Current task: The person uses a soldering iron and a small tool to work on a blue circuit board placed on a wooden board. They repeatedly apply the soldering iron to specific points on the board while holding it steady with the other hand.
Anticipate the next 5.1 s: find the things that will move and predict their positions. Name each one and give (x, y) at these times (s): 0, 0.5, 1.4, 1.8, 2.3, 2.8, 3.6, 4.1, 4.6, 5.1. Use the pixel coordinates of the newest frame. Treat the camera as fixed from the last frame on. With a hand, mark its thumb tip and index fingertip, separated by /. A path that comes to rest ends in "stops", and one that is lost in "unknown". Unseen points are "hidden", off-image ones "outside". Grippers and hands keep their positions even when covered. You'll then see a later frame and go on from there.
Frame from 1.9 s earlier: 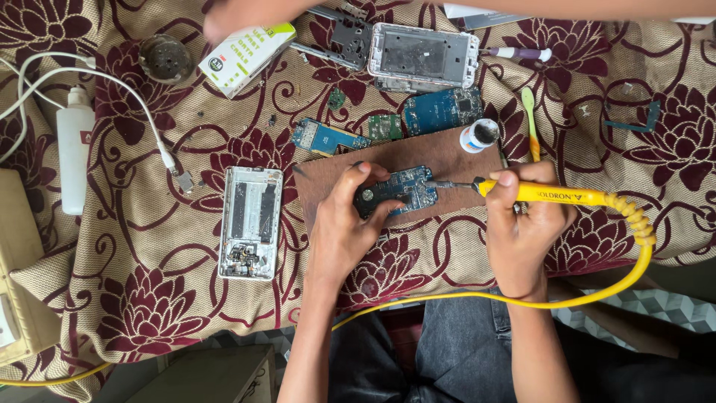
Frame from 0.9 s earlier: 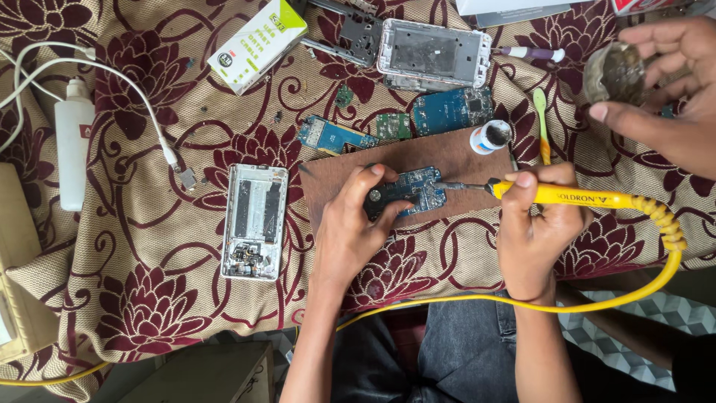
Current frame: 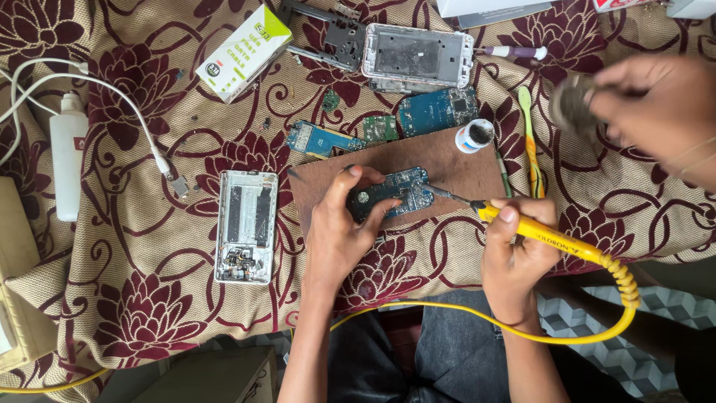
yellow soldering iron: (528, 228) (526, 231) (522, 230) (521, 230) (579, 224) (604, 233) (615, 176) (594, 157) (592, 165) (588, 166)
small orange and black screwdriver: hidden hidden hidden hidden hidden hidden (365, 185) (476, 121) (199, 124) (346, 120)
small white open bottle: (474, 137) (474, 137) (474, 137) (474, 137) (474, 137) (474, 137) (474, 137) (481, 133) (211, 130) (212, 135)
left hand: (396, 204)/(359, 166) (398, 204)/(357, 166) (397, 201)/(358, 161) (394, 200)/(358, 159) (396, 201)/(362, 162) (389, 199)/(363, 165) (366, 190)/(358, 155) (479, 147)/(474, 59) (224, 121)/(184, 94) (358, 125)/(325, 91)
right hand: (506, 206)/(504, 207) (506, 210)/(504, 211) (501, 212)/(499, 208) (501, 211)/(499, 206) (577, 209)/(568, 204) (617, 223)/(604, 215) (610, 162)/(603, 156) (584, 141)/(581, 137) (579, 149)/(576, 144) (572, 151)/(571, 144)

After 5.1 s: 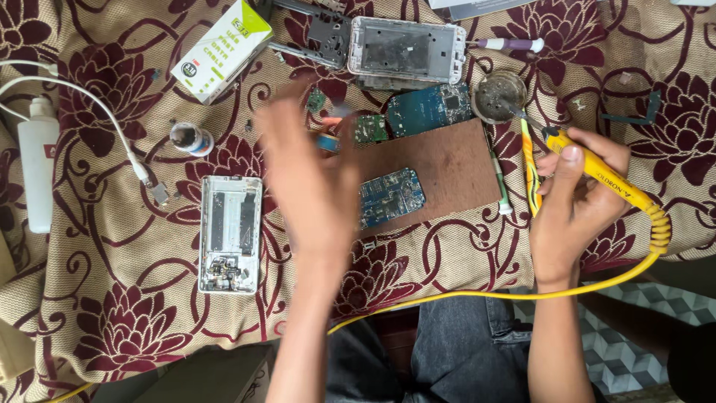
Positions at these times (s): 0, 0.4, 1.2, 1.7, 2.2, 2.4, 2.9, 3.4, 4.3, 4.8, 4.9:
yellow soldering iron: (587, 163) (595, 173) (575, 197) (576, 199) (603, 223) (576, 225) (555, 217) (544, 215) (540, 222) stops
small orange and black screwdriver: (332, 120) (501, 108) (452, 141) (446, 140) (315, 148) (306, 191) (305, 195) (308, 195) (308, 193) (293, 194) (293, 195)
round metal tin: (499, 96) (503, 94) (464, 133) stops
left hand: (346, 125)/(309, 91) (511, 135)/(487, 47) (463, 169)/(437, 85) (467, 169)/(434, 90) (333, 156)/(342, 143) (320, 191)/(317, 181) (314, 196)/(311, 169) (317, 196)/(318, 174) (314, 196)/(312, 168) (293, 197)/(293, 170) (295, 198)/(295, 170)
right hand: (571, 148)/(569, 141) (582, 158)/(581, 149) (557, 180)/(553, 175) (555, 182)/(551, 178) (614, 215)/(585, 205) (589, 217)/(553, 215) (566, 206)/(533, 206) (550, 206)/(523, 205) (523, 205)/(514, 209) stops

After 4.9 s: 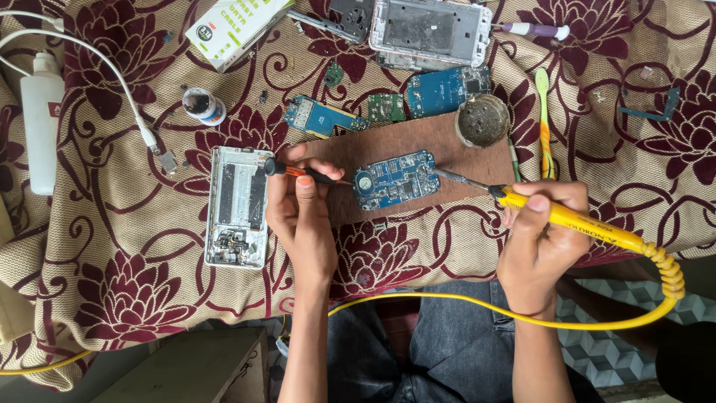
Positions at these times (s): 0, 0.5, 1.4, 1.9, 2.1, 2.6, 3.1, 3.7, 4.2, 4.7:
small orange and black screwdriver: (302, 172) (328, 175) (356, 171) (367, 178) (369, 182) (376, 165) (382, 147) (381, 140) (389, 140) (361, 167)
left hand: (305, 175)/(306, 147) (337, 179)/(292, 142) (394, 182)/(353, 163) (414, 199)/(373, 167) (411, 200)/(383, 168) (414, 199)/(380, 152) (417, 200)/(383, 136) (419, 202)/(387, 127) (419, 201)/(392, 128) (380, 171)/(359, 152)

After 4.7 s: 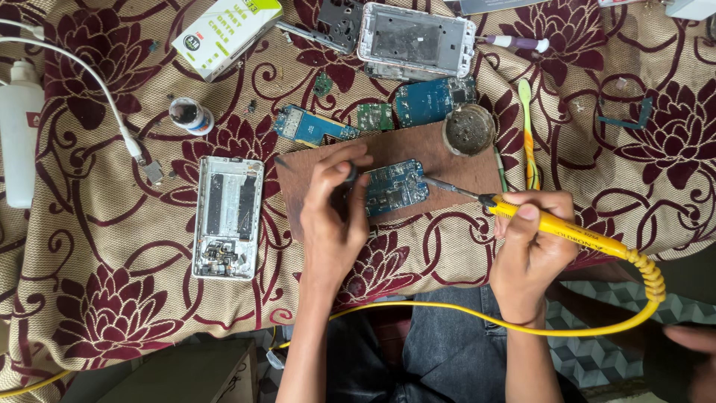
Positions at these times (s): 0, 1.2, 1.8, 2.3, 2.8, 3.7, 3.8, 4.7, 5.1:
yellow soldering iron: (537, 221) (560, 220) (537, 222) (545, 222) (545, 223) (534, 225) (535, 225) (538, 191) (541, 187)
small orange and black screwdriver: (350, 176) (365, 165) (368, 165) (370, 164) (370, 164) (372, 165) (371, 165) (372, 166) (355, 166)
left hand: (369, 179)/(349, 161) (396, 199)/(374, 159) (394, 199)/(377, 162) (397, 199)/(380, 161) (395, 199)/(380, 162) (397, 198)/(381, 162) (397, 198)/(381, 162) (397, 198)/(381, 163) (385, 185)/(364, 154)
right hand: (524, 203)/(514, 201) (557, 206)/(531, 205) (531, 206)/(515, 200) (539, 209)/(520, 206) (539, 210)/(520, 206) (527, 210)/(513, 205) (526, 211)/(512, 206) (505, 182)/(500, 183) (504, 174)/(503, 180)

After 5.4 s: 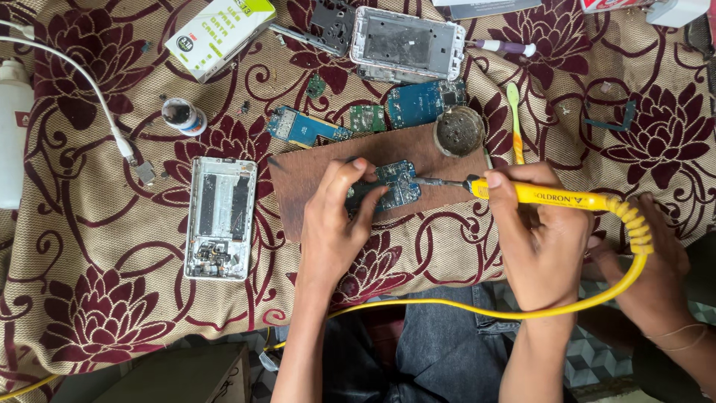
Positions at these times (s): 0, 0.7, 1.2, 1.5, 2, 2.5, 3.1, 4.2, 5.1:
small orange and black screwdriver: (355, 167) (370, 167) (329, 177) (331, 178) (335, 179) (335, 179) (330, 167) stops
left hand: (386, 189)/(363, 156) (399, 206)/(377, 164) (369, 183)/(331, 169) (368, 180)/(334, 170) (369, 178)/(336, 171) (366, 178)/(337, 171) (368, 181)/(332, 157) (353, 181)/(324, 152) (371, 189)/(325, 152)

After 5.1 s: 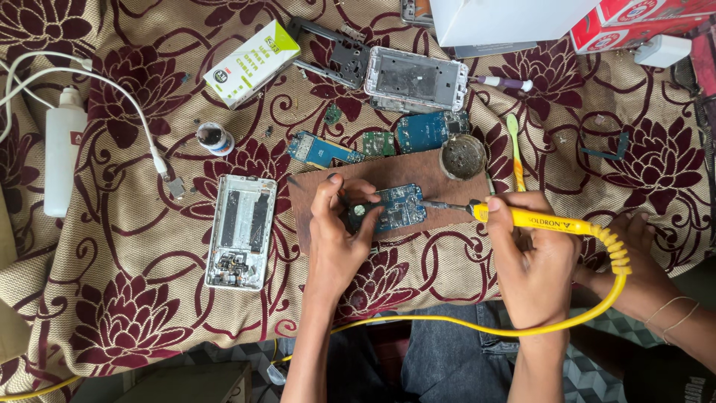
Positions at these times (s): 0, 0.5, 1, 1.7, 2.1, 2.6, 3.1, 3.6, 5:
left hand: (379, 209)/(338, 174) (384, 213)/(342, 175) (372, 203)/(338, 177) (365, 202)/(332, 176) (355, 205)/(331, 177) (369, 203)/(334, 176) (393, 221)/(341, 172) (394, 223)/(352, 173) (393, 219)/(355, 173)

